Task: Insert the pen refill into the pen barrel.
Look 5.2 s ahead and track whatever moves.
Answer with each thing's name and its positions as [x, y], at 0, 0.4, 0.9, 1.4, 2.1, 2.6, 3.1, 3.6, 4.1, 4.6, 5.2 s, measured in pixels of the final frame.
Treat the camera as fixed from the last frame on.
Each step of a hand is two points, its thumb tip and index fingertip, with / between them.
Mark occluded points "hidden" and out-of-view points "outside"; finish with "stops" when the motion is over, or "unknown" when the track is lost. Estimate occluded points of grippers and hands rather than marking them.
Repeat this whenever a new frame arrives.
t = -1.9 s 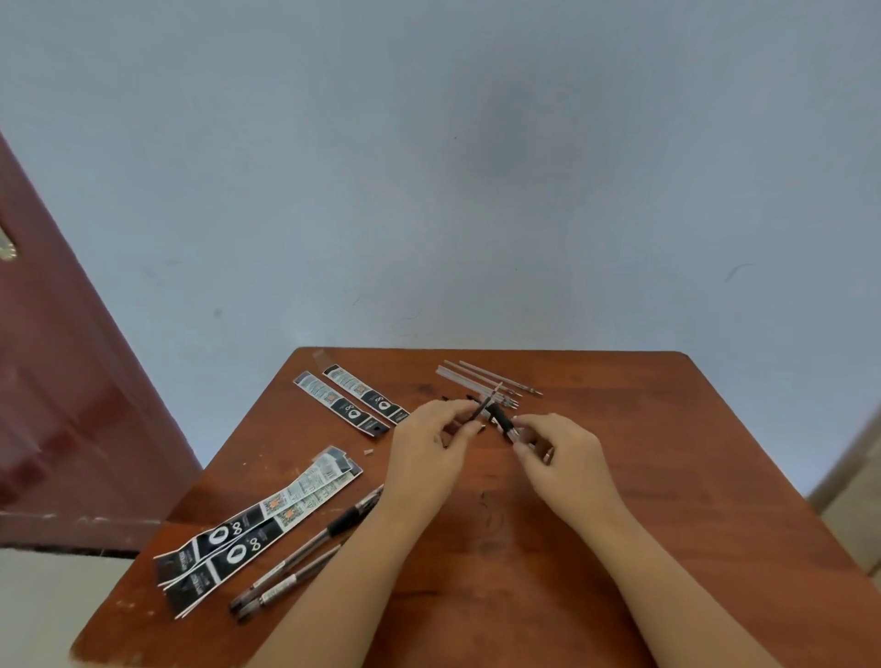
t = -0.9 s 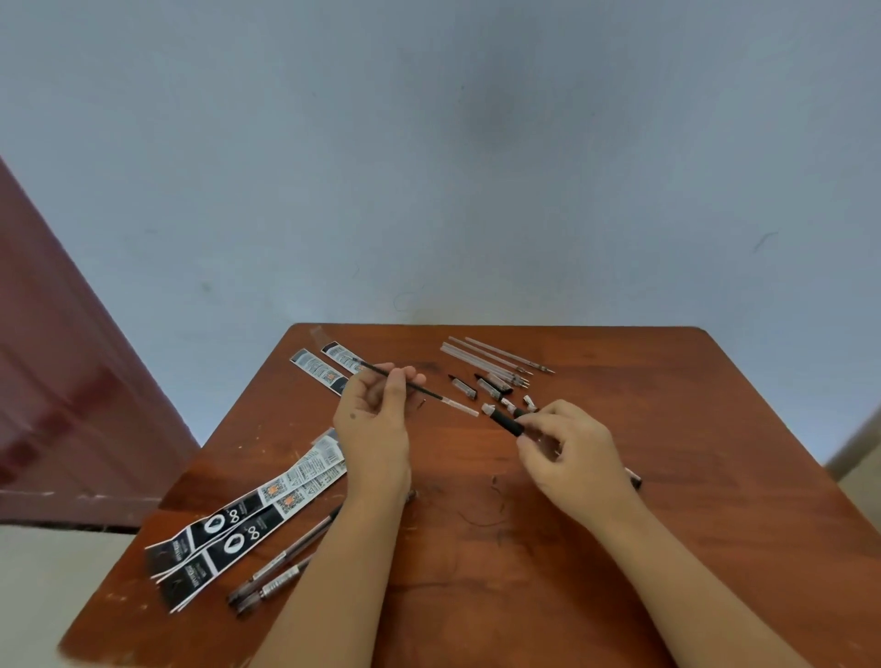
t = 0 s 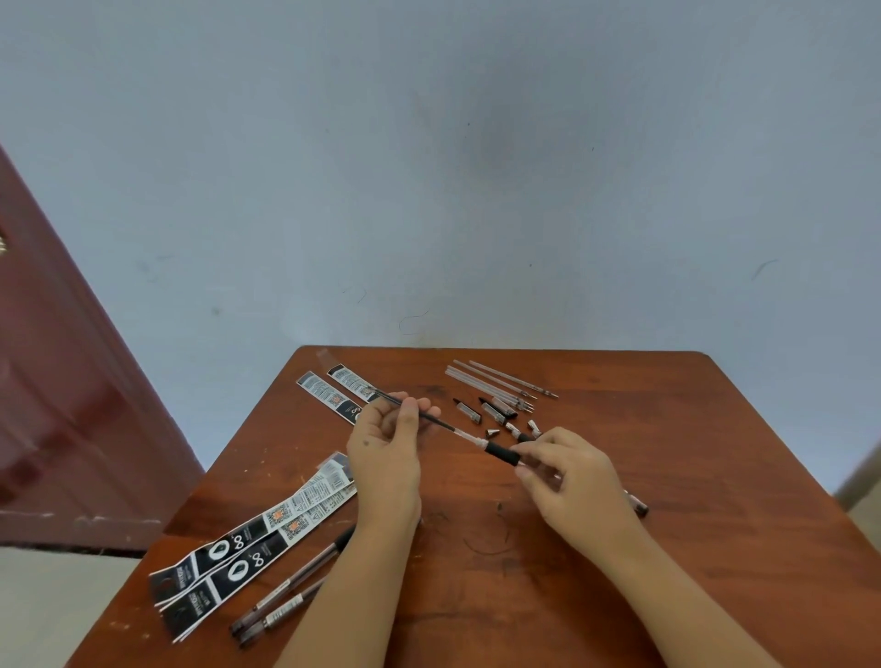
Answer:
black ink refill: [432, 419] [453, 412] [428, 372] [437, 382] [512, 448] hidden hidden hidden hidden hidden hidden
clear pen barrel with black grip: [522, 463] [519, 450] [426, 407] [411, 417] [474, 463] [477, 467] [484, 464] [484, 462] [485, 463] [486, 463] [493, 469]
silver pen tip cone: [491, 434] [491, 434] [491, 434] [474, 432] [529, 443] [522, 452] [526, 451] [522, 450] [528, 451] [528, 453] [516, 464]
left hand: [409, 395]/[415, 388] [483, 424]/[499, 436] [426, 392]/[441, 394] [433, 398]/[443, 388] [493, 448]/[500, 430] [500, 451]/[507, 434] [504, 460]/[510, 437] [502, 455]/[509, 433] [502, 464]/[509, 444] [504, 463]/[511, 443] [496, 485]/[505, 471]
right hand: [511, 461]/[500, 434] [512, 460]/[507, 446] [514, 428]/[503, 418] [480, 419]/[472, 406] [532, 440]/[522, 430] [518, 453]/[506, 447] [522, 433]/[520, 462] [515, 440]/[506, 446] [517, 452]/[506, 443] [521, 456]/[505, 448] [509, 451]/[505, 462]

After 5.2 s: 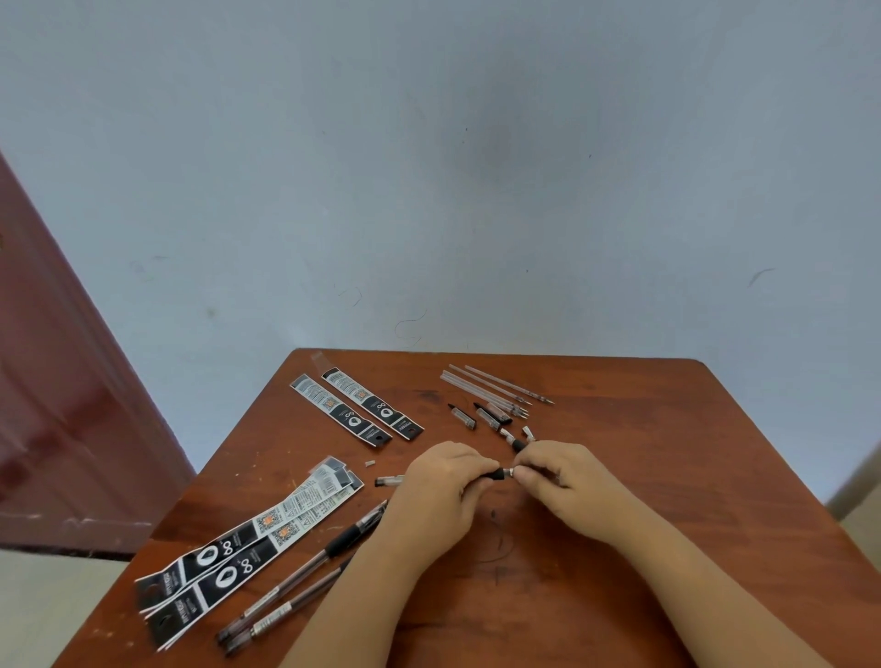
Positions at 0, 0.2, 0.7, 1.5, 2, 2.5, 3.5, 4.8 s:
clear pen barrel with black grip: [487, 475] [471, 464] [411, 435] [457, 455] [486, 469] [476, 478] [479, 480] [364, 574]
silver pen tip cone: [509, 472] [504, 456] [441, 420] [493, 445] [510, 464] hidden hidden hidden
clear pen cap with black clip: [463, 417] [463, 417] [462, 415] [528, 447] [530, 465] [525, 472] [527, 475] [396, 532]
left hand: [489, 492]/[499, 478] [478, 472]/[488, 456] [417, 417]/[427, 409] [470, 474]/[478, 462] [492, 466]/[501, 458] [492, 477]/[504, 455] [499, 483]/[501, 472] [372, 541]/[386, 505]
right hand: [503, 458]/[499, 469] [507, 458]/[492, 444] [454, 403]/[465, 392] [522, 462]/[516, 448] [520, 483]/[510, 473] [515, 477]/[508, 461] [506, 480]/[503, 469] [472, 531]/[451, 485]

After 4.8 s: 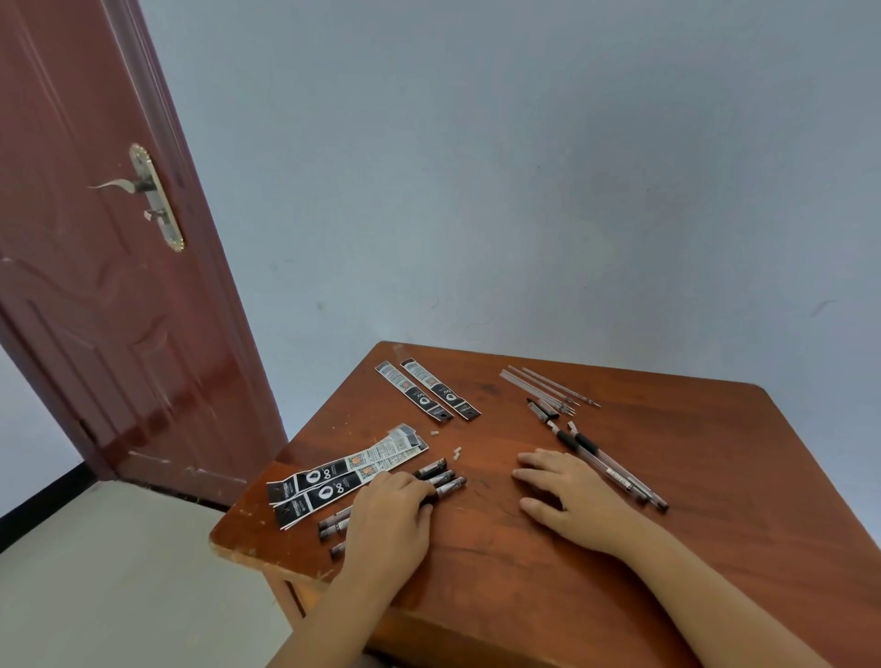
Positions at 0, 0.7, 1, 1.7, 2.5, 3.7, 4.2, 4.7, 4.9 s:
clear pen barrel with black grip: [427, 499] [394, 508] stops
black and white refill packet: [440, 390] [440, 390] [427, 380] [470, 375] [519, 404] [559, 445] [562, 438] [561, 436] [520, 407]
left hand: [434, 483]/[446, 461] [390, 419]/[379, 398] [391, 421]/[380, 397] [374, 391]/[374, 368] [522, 359]/[534, 354] [576, 437]/[584, 433] [571, 431]/[575, 424] [570, 431]/[575, 424] [524, 405]/[527, 403]
right hand: [513, 493]/[500, 458] [479, 406]/[478, 400] [438, 390]/[450, 377] [476, 388]/[472, 379] [556, 410]/[542, 409] [604, 430]/[590, 430] [599, 423]/[592, 425] [590, 429]/[587, 426] [604, 414]/[605, 411]

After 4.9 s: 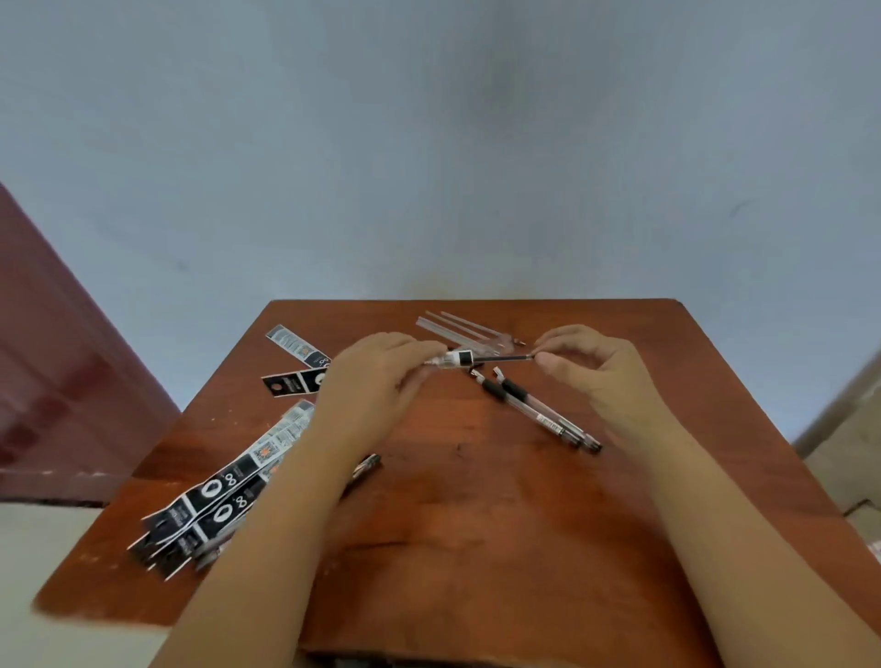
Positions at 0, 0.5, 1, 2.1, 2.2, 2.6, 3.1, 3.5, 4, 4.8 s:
black and white refill packet: [435, 362] [284, 446] [219, 497] [220, 490] stops
black ink refill: [501, 358] [436, 396] [424, 412] [411, 416] [406, 409] [347, 405] [332, 413] [351, 412] [424, 368] [414, 387]
clear pen barrel with black grip: [548, 412] [548, 412] [548, 412] [548, 412] [548, 412] [548, 412] [548, 412] [581, 435] [502, 385] [509, 394]
left hand: [434, 363]/[440, 358] [297, 435]/[298, 403] [349, 411]/[346, 383] [398, 404]/[413, 395] [396, 402]/[408, 394] [334, 422]/[344, 421] [316, 426]/[336, 433] [335, 425]/[353, 433] [426, 363]/[437, 356] [409, 354]/[415, 343]
right hand: [528, 360]/[528, 358] [499, 381]/[497, 388] [483, 393]/[484, 404] [516, 387]/[511, 385] [503, 401]/[496, 395] [395, 388]/[400, 379] [369, 406]/[379, 394] [465, 426]/[469, 411] [491, 396]/[485, 386] [508, 389]/[496, 376]

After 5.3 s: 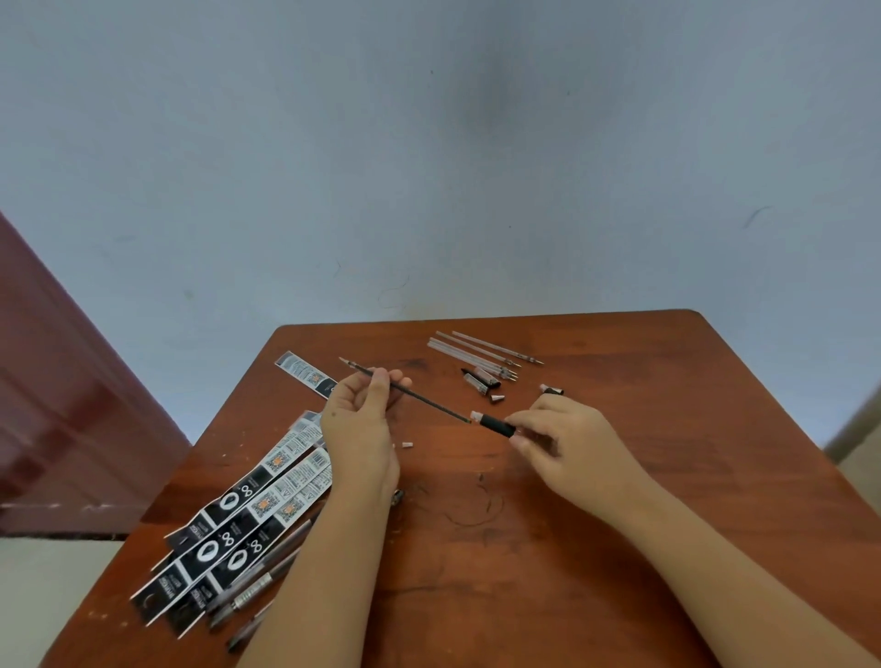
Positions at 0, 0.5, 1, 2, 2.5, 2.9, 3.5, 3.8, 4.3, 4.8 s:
black ink refill: [407, 391] [405, 387] [399, 384] [400, 383] [452, 395] [467, 400] [439, 348] [460, 363] [489, 395] [499, 413]
clear pen barrel with black grip: [512, 432] [508, 431] [510, 428] [510, 427] [512, 425] [511, 423] [430, 372] [431, 397] [452, 418] [463, 427]
silver pen tip cone: [497, 398] [497, 398] [497, 398] [497, 398] [497, 398] [497, 398] [494, 399] [504, 398] [525, 396] [509, 410]
left hand: [382, 366]/[386, 366] [381, 362]/[382, 361] [375, 362]/[374, 361] [375, 362]/[376, 359] [463, 392]/[470, 397] [489, 413]/[498, 413] [434, 371]/[441, 364] [453, 383]/[455, 374] [474, 406]/[474, 396] [486, 417]/[489, 407]
right hand: [505, 426]/[491, 404] [506, 437]/[494, 423] [509, 432]/[495, 415] [509, 434]/[494, 420] [509, 438]/[497, 423] [503, 437]/[496, 424] [488, 382]/[489, 373] [483, 387]/[479, 378] [518, 403]/[520, 402] [509, 411]/[497, 405]

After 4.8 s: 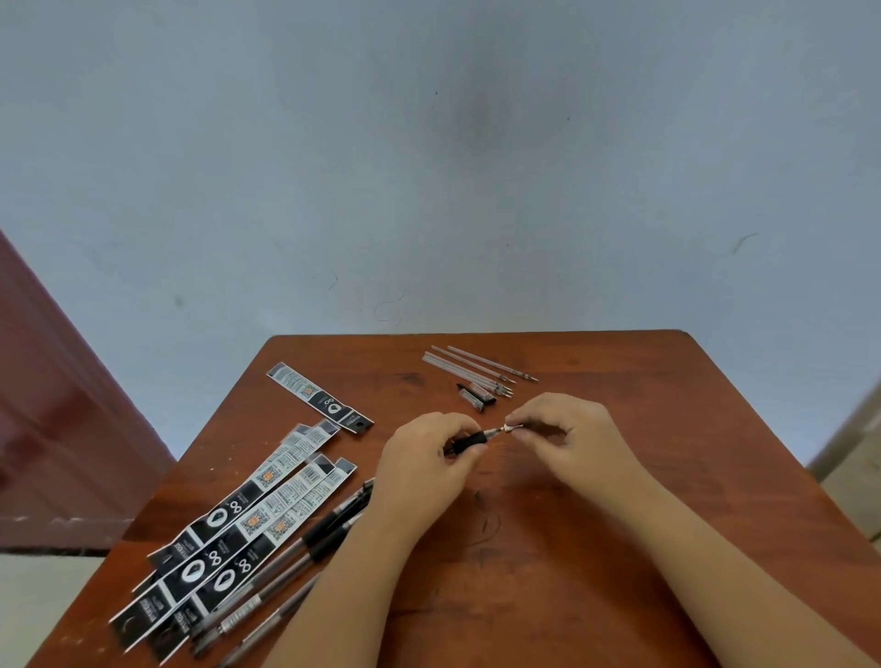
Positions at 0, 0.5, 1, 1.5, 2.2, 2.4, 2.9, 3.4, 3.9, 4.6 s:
clear pen barrel with black grip: [461, 445] [469, 451] [476, 450] [474, 449] [475, 449] [481, 450] [429, 418] [412, 412] [411, 414] [461, 438]
silver pen tip cone: [508, 428] [503, 441] [509, 443] [507, 441] [509, 437] [504, 442] [451, 400] [430, 395] [430, 396] [494, 425]
clear pen cap with black clip: [471, 398] [471, 398] [471, 398] [471, 398] [471, 398] [471, 398] [471, 398] [463, 395] [467, 400] [523, 424]
left hand: [485, 435]/[487, 424] [495, 447]/[499, 435] [494, 450]/[502, 435] [495, 444]/[501, 432] [487, 438]/[496, 417] [487, 449]/[494, 428] [434, 399]/[440, 380] [409, 397]/[412, 378] [410, 399]/[415, 381] [473, 427]/[479, 408]
right hand: [508, 429]/[495, 423] [505, 427]/[494, 439] [508, 424]/[500, 447] [503, 425]/[501, 446] [498, 429]/[493, 433] [498, 430]/[492, 439] [499, 397]/[492, 385] [459, 402]/[471, 396] [455, 393]/[468, 390] [514, 434]/[515, 425]

